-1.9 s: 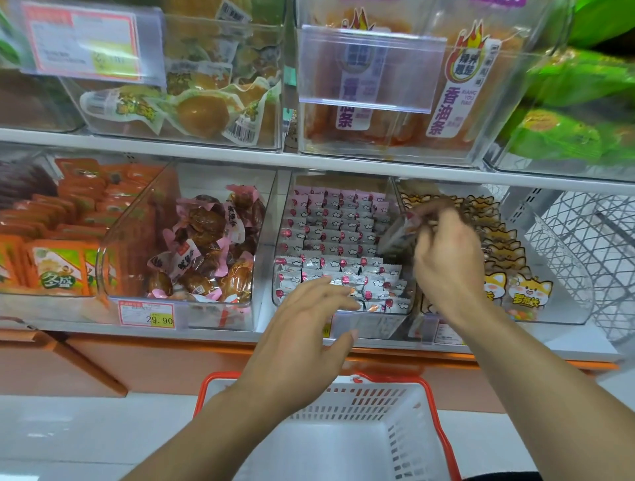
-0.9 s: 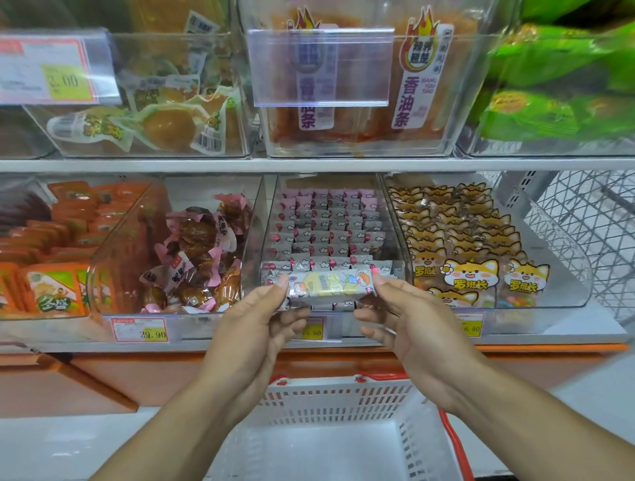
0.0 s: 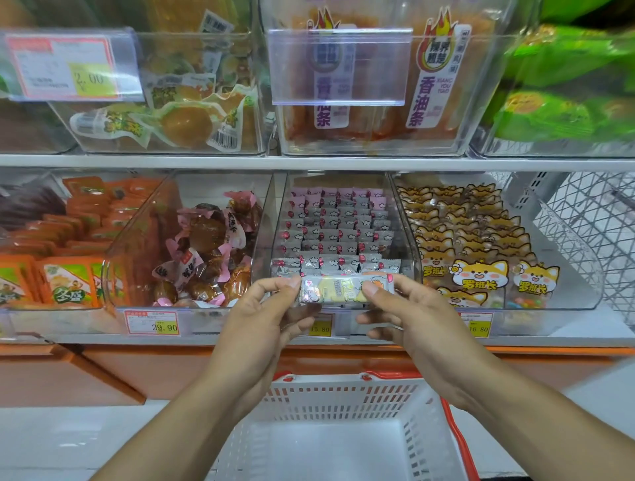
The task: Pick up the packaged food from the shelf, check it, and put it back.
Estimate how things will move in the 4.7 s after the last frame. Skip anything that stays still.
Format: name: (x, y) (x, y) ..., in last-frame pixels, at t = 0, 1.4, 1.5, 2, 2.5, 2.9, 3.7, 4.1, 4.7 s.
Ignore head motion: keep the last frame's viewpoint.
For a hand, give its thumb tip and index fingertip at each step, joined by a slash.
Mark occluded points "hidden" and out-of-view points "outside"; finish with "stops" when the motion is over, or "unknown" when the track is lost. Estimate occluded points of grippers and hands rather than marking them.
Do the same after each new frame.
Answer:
small silver snack packet: (342, 289) (341, 292) (336, 291) (401, 226) (386, 243) hidden hidden hidden hidden
small silver snack packet: hidden hidden hidden hidden hidden (365, 244) (348, 258) (344, 275) (352, 286)
left hand: (295, 280)/(300, 285) (318, 290)/(314, 291) (315, 287)/(314, 294) (337, 305)/(332, 283) (356, 329)/(354, 286) (355, 336)/(353, 292) (325, 280)/(314, 261) (308, 277)/(307, 273) (318, 279)/(310, 278)
right hand: (367, 285)/(371, 272) (378, 259)/(360, 281) (375, 264)/(360, 271) (411, 229)/(423, 214) (396, 248)/(386, 245) (387, 244)/(372, 243) (389, 241)/(384, 244) (386, 268)/(380, 273) (368, 303)/(365, 269)

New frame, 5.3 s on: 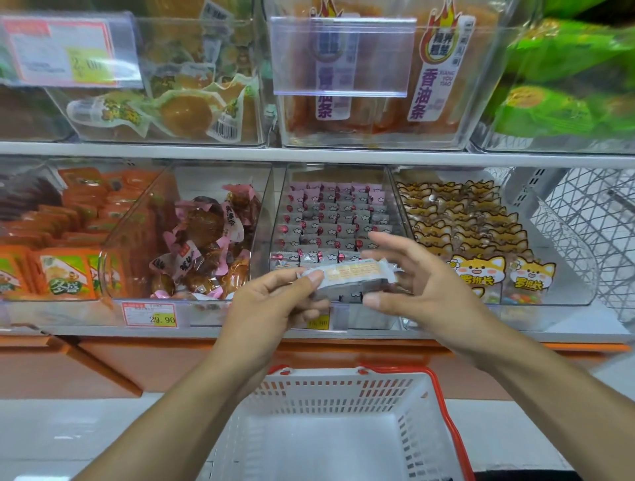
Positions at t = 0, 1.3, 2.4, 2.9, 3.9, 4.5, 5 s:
small silver snack packet: (347, 277) (403, 209) (365, 244) hidden hidden hidden hidden
small silver snack packet: hidden hidden hidden (354, 239) (325, 265) (327, 269) (334, 275)
left hand: (320, 271)/(324, 274) (351, 317)/(351, 283) (346, 318)/(344, 280) (346, 327)/(344, 287) (289, 265)/(292, 262) (281, 265)/(276, 272) (296, 273)/(312, 256)
right hand: (365, 295)/(365, 239) (407, 211)/(424, 197) (388, 253)/(364, 246) (362, 244)/(354, 243) (368, 255)/(361, 263) (352, 293)/(356, 236) (352, 282)/(346, 253)

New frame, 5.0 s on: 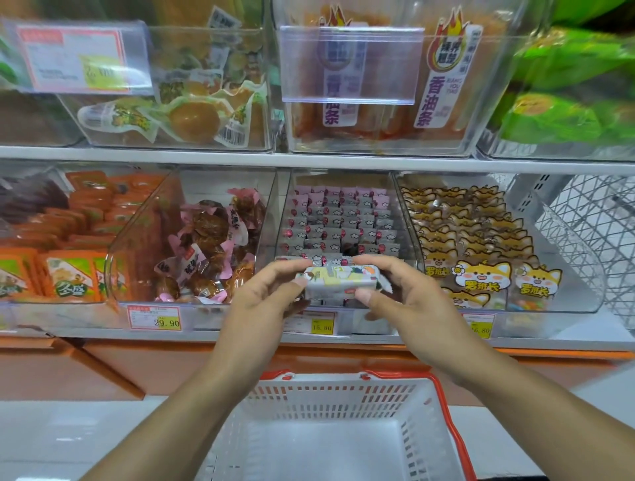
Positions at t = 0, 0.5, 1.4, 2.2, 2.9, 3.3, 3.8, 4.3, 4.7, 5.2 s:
small silver snack packet: (339, 280) (337, 282) (337, 279) (371, 231) (355, 245) (352, 246) hidden hidden hidden hidden
small silver snack packet: hidden hidden hidden hidden hidden hidden (333, 244) (368, 215) (350, 266) (337, 288)
left hand: (301, 278)/(317, 261) (303, 274)/(317, 271) (319, 284)/(316, 277) (337, 311)/(337, 273) (338, 333)/(333, 281) (332, 325)/(331, 280) (298, 297)/(302, 278) (295, 289)/(298, 274) (310, 281)/(308, 274) (293, 283)/(306, 289)
right hand: (357, 287)/(351, 258) (352, 304)/(357, 243) (355, 297)/(354, 258) (376, 233)/(390, 216) (364, 247)/(350, 232) (370, 252)/(352, 246) (345, 246)/(330, 249) (391, 191)/(390, 189) (389, 257)/(388, 255) (382, 275)/(379, 254)

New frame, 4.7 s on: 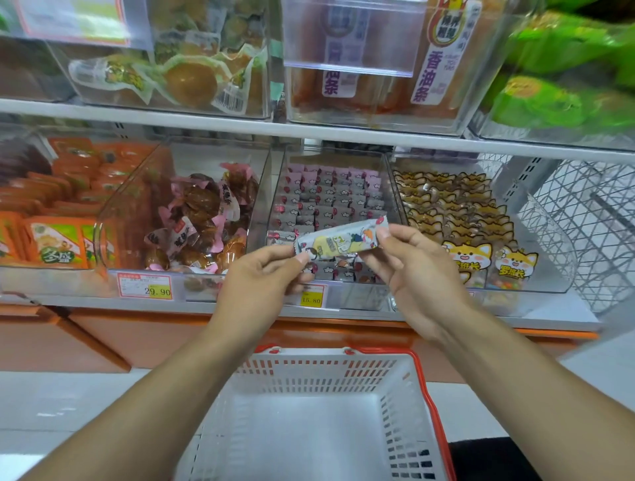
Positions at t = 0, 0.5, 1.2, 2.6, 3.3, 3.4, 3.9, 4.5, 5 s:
small silver snack packet: (341, 240) (328, 262) (328, 265) (332, 257) (344, 199) (344, 198) (330, 208) (331, 209) (324, 222)
left hand: (302, 253)/(300, 248) (285, 256)/(298, 261) (290, 268)/(312, 248) (314, 259)/(315, 264) (314, 280)/(313, 255) (313, 279)/(312, 255) (310, 278)/(309, 256) stops
right hand: (379, 233)/(378, 231) (371, 250)/(370, 230) (349, 267)/(348, 246) (378, 232)/(353, 249) (350, 197)/(355, 184) (348, 200)/(354, 178) (332, 201)/(334, 180) (328, 207)/(331, 183) (329, 215)/(325, 222)

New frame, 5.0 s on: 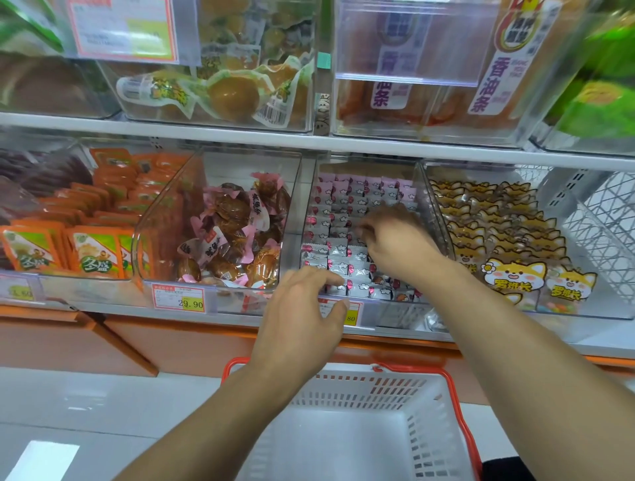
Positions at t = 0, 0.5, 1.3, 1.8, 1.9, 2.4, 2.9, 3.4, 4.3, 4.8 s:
small silver snack packet: hidden (338, 235) (364, 274) (364, 274) (367, 271) (357, 274) (369, 280) (354, 282) (387, 213) (350, 221)
left hand: (346, 299)/(345, 276) (336, 290)/(335, 275) (321, 265)/(330, 263) (318, 262)/(327, 260) (320, 263)/(329, 261) (305, 262)/(308, 268) (349, 279)/(345, 255) (311, 266)/(329, 288) (349, 290)/(346, 270) (346, 300)/(343, 271)
right hand: (363, 227)/(358, 234) (349, 226)/(338, 228) (400, 275)/(386, 255) (412, 270)/(400, 264) (416, 268)/(405, 264) (379, 294)/(383, 252) (398, 267)/(387, 276) (374, 301)/(376, 262) (391, 220)/(413, 199) (351, 223)/(353, 198)

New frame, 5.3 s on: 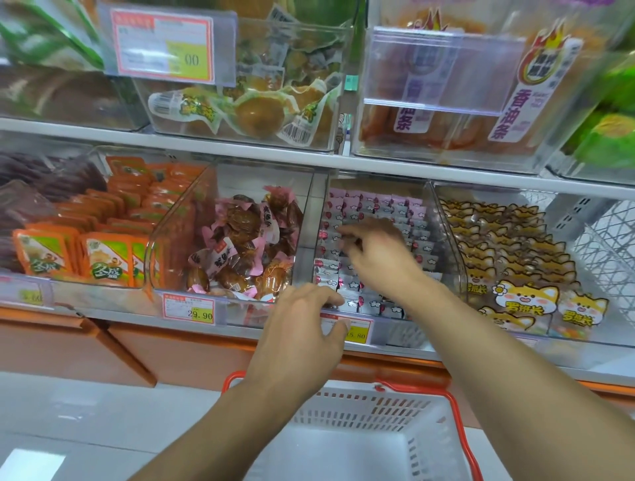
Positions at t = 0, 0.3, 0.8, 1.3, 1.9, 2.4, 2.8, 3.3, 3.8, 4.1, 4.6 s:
small silver snack packet: hidden (336, 241) (353, 260) (380, 295) (376, 296) (382, 304) (393, 301) (387, 307) (392, 293) (395, 263) (340, 245)
left hand: (346, 318)/(345, 296) (343, 307)/(341, 292) (326, 270)/(323, 263) (336, 288)/(342, 287) (325, 293)/(339, 283) (341, 284)/(340, 292) (372, 303)/(364, 286) (353, 280)/(353, 301) (352, 293)/(350, 305) (341, 290)/(336, 287) (348, 309)/(329, 279)
right hand: (342, 239)/(338, 230) (344, 229)/(333, 230) (398, 257)/(392, 256) (434, 286)/(425, 289) (432, 309)/(430, 303) (414, 322)/(411, 287) (435, 286)/(402, 305) (421, 309)/(408, 296) (438, 285)/(428, 291) (428, 255)/(425, 259) (346, 239)/(341, 236)

